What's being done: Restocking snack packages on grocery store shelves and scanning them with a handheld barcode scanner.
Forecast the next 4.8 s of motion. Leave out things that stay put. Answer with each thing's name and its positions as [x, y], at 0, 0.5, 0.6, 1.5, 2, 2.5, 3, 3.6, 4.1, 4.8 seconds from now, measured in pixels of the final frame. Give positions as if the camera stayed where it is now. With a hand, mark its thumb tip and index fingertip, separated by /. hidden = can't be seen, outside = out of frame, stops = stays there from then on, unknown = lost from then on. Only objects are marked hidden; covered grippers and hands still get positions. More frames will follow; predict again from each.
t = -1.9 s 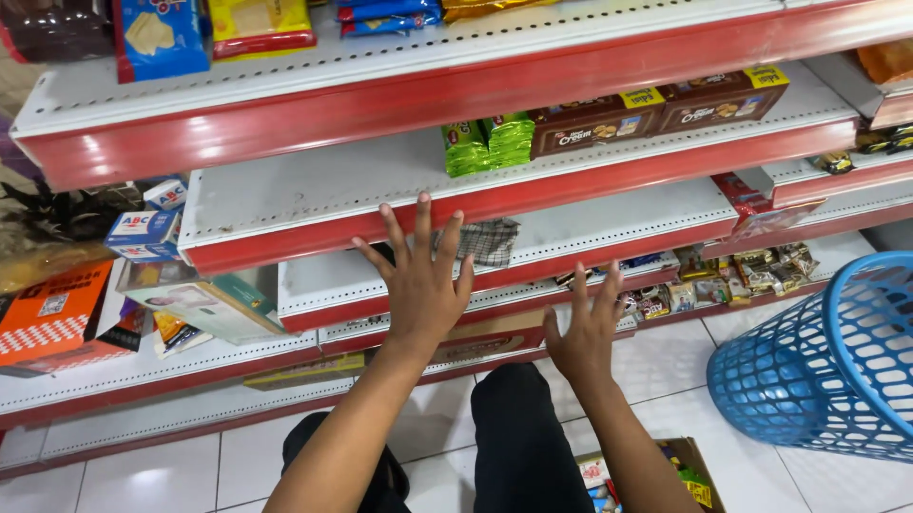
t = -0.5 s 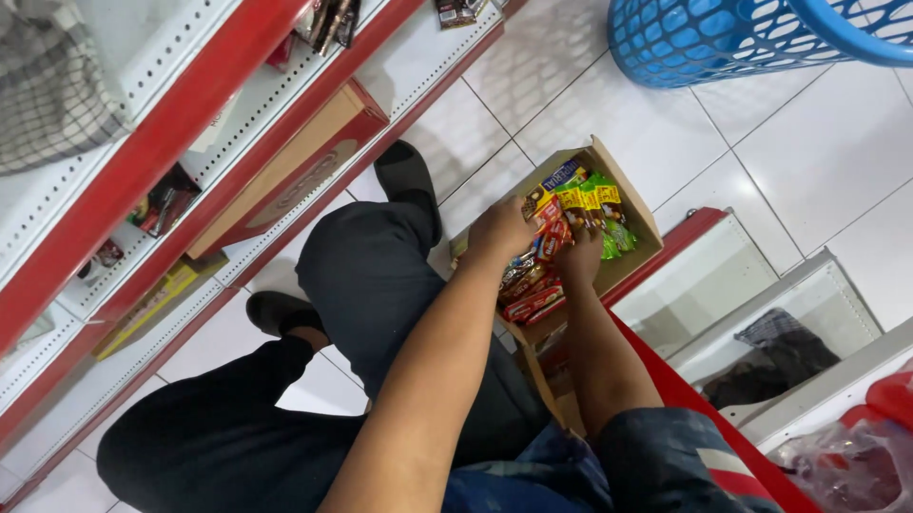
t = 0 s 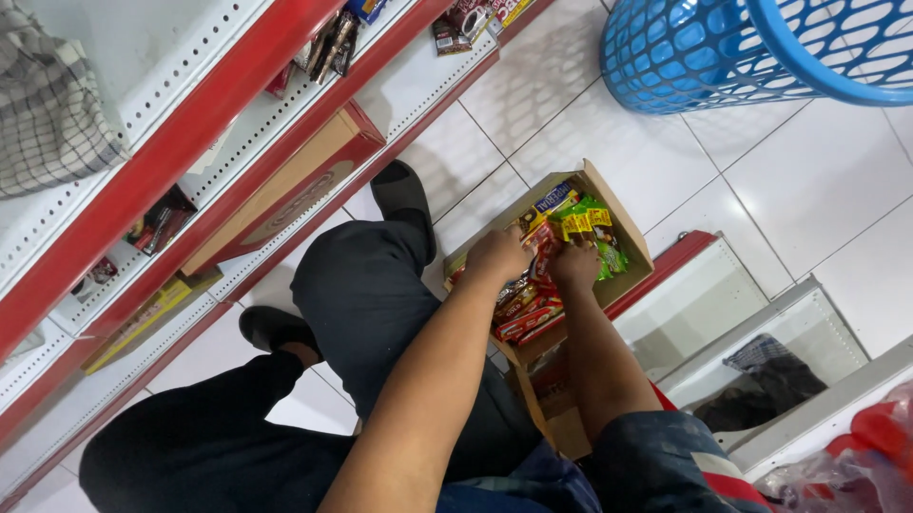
checkered cloth: [50, 111] [50, 111] [50, 111] [150, 196] [208, 401] [249, 266] [202, 438] [38, 156] [70, 146] [70, 146]
black barcode scanner: outside outside outside outside outside outside outside outside outside [210, 413]
green and yellow biscuit pack: [576, 237] [516, 210] [449, 218] [235, 371] [254, 357] [245, 363] [189, 420] [209, 407] [229, 362] [243, 377]
left hand: [534, 250]/[517, 237] [533, 207]/[522, 213] [452, 216]/[457, 199] [202, 361]/[221, 350] [164, 391]/[228, 324] [198, 358]/[198, 325] [107, 437]/[135, 368] [152, 403]/[170, 377] [175, 371]/[192, 335] [199, 364]/[241, 337]
right hand: [556, 243]/[568, 241] [543, 191]/[527, 214] [468, 174]/[470, 199] [184, 215]/[149, 177] [236, 421]/[199, 397] [231, 289]/[256, 263] [235, 462]/[191, 439] [11, 221]/outside [6, 316]/outside [283, 394]/[258, 364]

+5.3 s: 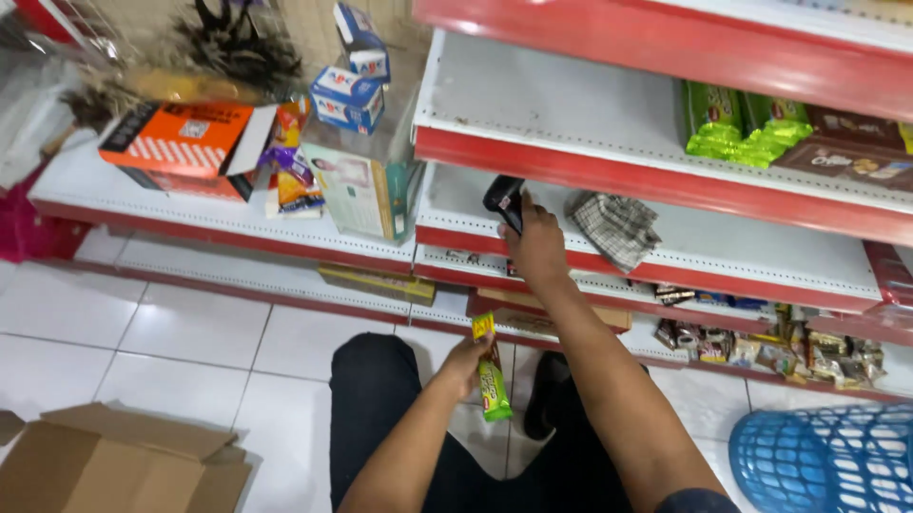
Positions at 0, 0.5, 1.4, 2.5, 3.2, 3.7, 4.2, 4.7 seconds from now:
black barcode scanner: [506, 202] [527, 220] stops
green and yellow biscuit pack: [491, 368] [532, 383] hidden hidden hidden hidden hidden hidden
left hand: [491, 332]/[492, 339] [524, 388]/[518, 355] [708, 65]/[698, 51] [731, 110]/[710, 82] [653, 251]/[685, 202] [731, 282]/[781, 241] [785, 318]/[827, 275] [841, 401]/[875, 338]
right hand: [504, 230]/[530, 190] [560, 235]/[581, 210] [702, 244]/[814, 223] [712, 239]/[822, 222] [718, 239]/[831, 227] [746, 275]/[824, 249] [710, 427]/[749, 419] outside

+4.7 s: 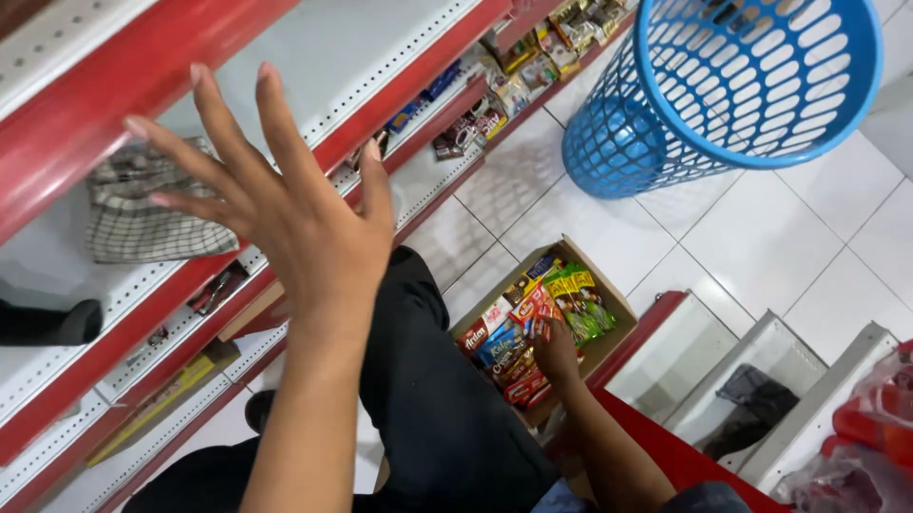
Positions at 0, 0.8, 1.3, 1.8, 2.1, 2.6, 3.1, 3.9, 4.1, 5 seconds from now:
checkered cloth: [150, 211] [150, 211] [150, 211] [150, 211] [152, 217] [217, 365] [315, 441] [262, 355] [149, 194] [174, 206]
black barcode scanner: [43, 322] [43, 322] [43, 322] [43, 322] [43, 322] [43, 322] [43, 322] [43, 322] [43, 322] [256, 380]
green and yellow biscuit pack: [568, 306] [568, 298] [556, 245] [266, 393] [255, 430] [278, 410] [241, 403] [217, 412] [194, 425] [205, 390]
left hand: [372, 154]/[283, 80] [534, 305]/[517, 290] [507, 260]/[505, 248] [267, 376]/[287, 348] [240, 416]/[258, 397] [245, 389]/[260, 359] [216, 398]/[230, 371] [206, 399]/[213, 378] [181, 417]/[185, 394] [232, 395]/[231, 386]
right hand: [538, 334]/[545, 316] [548, 314]/[554, 304] [540, 268]/[547, 265] [282, 394]/[298, 376] [151, 244]/[125, 169] [252, 359]/[203, 351] [321, 440]/[296, 429] [253, 364]/[252, 336] [158, 222]/[126, 185] [289, 383]/[256, 357]

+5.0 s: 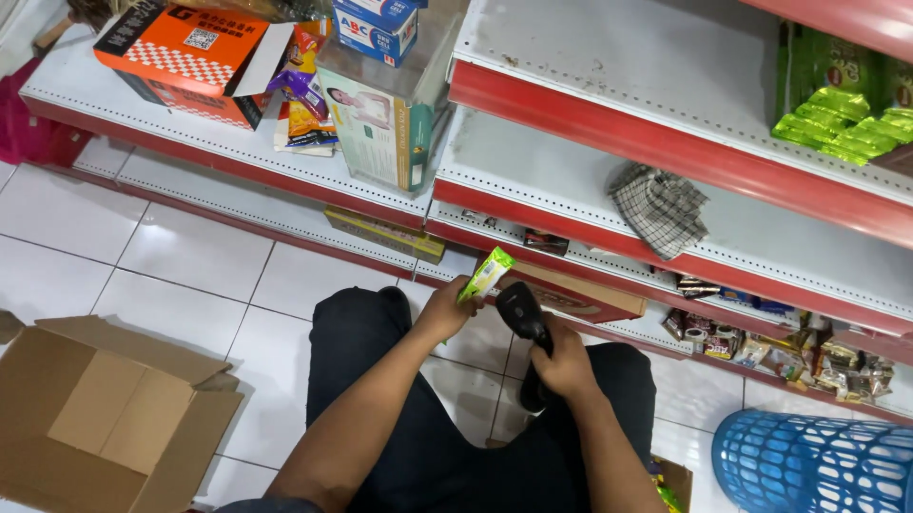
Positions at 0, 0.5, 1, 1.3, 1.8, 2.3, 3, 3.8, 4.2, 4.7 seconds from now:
black barcode scanner: [524, 316] [538, 300] [523, 154] stops
green and yellow biscuit pack: [482, 278] [477, 280] [502, 279] [494, 297] [646, 173] hidden hidden hidden hidden hidden
left hand: [481, 297]/[479, 289] [478, 299]/[459, 292] [498, 301]/[490, 281] [500, 315]/[494, 300] [652, 218]/[630, 179] outside [791, 32]/[766, 1] [774, 103]/[751, 45] [713, 257]/[724, 157] [742, 338]/[790, 276]
right hand: [539, 344]/[544, 308] [538, 337]/[543, 304] [525, 180]/[543, 138] [526, 180]/[558, 141] [765, 217]/[868, 189] [725, 210]/[849, 183] [721, 209]/[845, 187] [727, 216]/[847, 191] [714, 326]/[792, 314] [621, 467]/[658, 472]

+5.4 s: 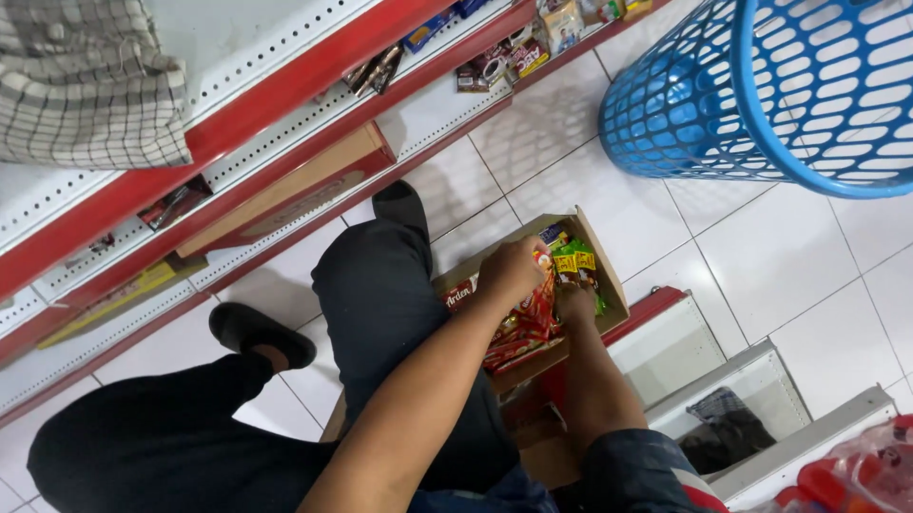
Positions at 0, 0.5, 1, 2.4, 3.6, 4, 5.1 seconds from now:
checkered cloth: [88, 88] [88, 88] [88, 88] [201, 242] [227, 369] [222, 117] [216, 26]
black barcode scanner: outside outside outside outside outside outside [50, 175]
green and yellow biscuit pack: [568, 275] [567, 264] [566, 258] [222, 344] [201, 382] [195, 380] [204, 359]
left hand: [540, 274]/[544, 253] [554, 264]/[541, 244] [541, 265]/[530, 248] [221, 313]/[245, 282] [145, 339]/[218, 292] [167, 325]/[195, 309] [222, 324]/[209, 304]
right hand: [559, 288]/[560, 284] [539, 286]/[548, 284] [543, 279]/[551, 282] [230, 257]/[183, 227] [259, 402]/[199, 382] [237, 169]/[208, 138] [78, 257]/outside

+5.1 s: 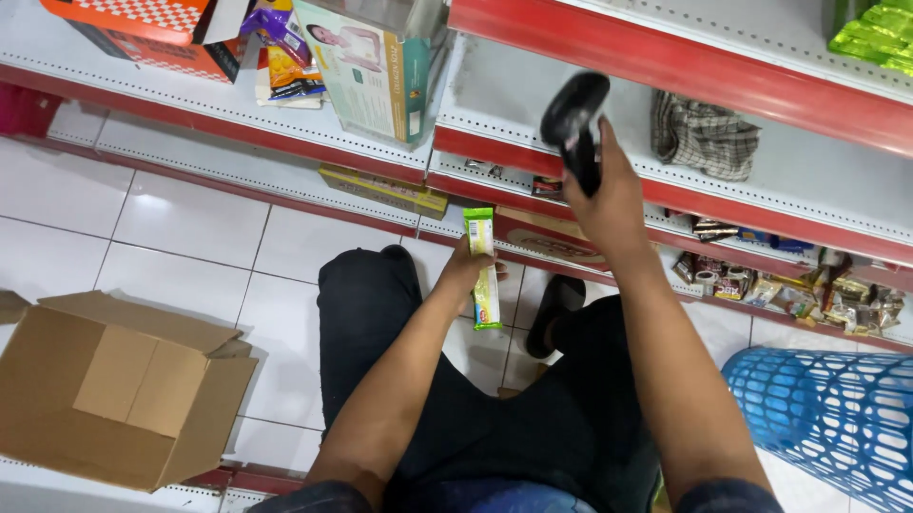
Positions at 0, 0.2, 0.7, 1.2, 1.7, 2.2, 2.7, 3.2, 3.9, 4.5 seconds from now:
black barcode scanner: [576, 125] [556, 259] [548, 282] [566, 98] [612, 135] stops
green and yellow biscuit pack: [482, 268] [485, 268] [507, 255] [507, 244] [530, 255] [751, 54] [788, 15] [797, 15] [807, 10] [796, 20]
left hand: [493, 257]/[491, 237] [496, 265]/[498, 244] [508, 270]/[499, 252] [510, 259]/[500, 241] [524, 277]/[521, 256] [774, 37]/[741, 14] [791, 6]/outside [783, 40]/outside [803, 42]/outside [803, 58]/outside
right hand: [566, 176]/[601, 116] [567, 296]/[567, 255] [561, 315]/[564, 289] [559, 130]/[583, 87] [613, 183]/[627, 156] [776, 204]/[893, 144] [776, 208]/[892, 147] [785, 214]/[902, 150] stops

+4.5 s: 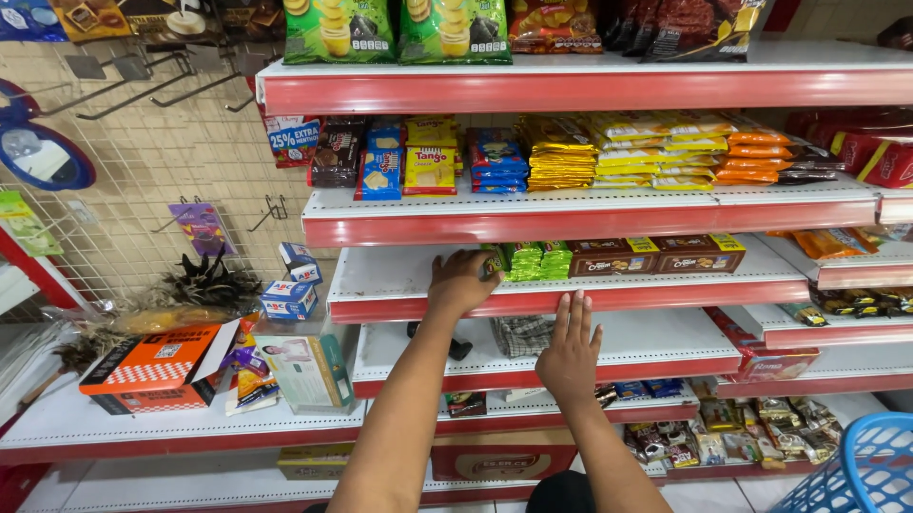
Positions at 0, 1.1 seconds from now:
left hand: [503, 275]/[490, 253] outside
right hand: [558, 348]/[569, 296] outside

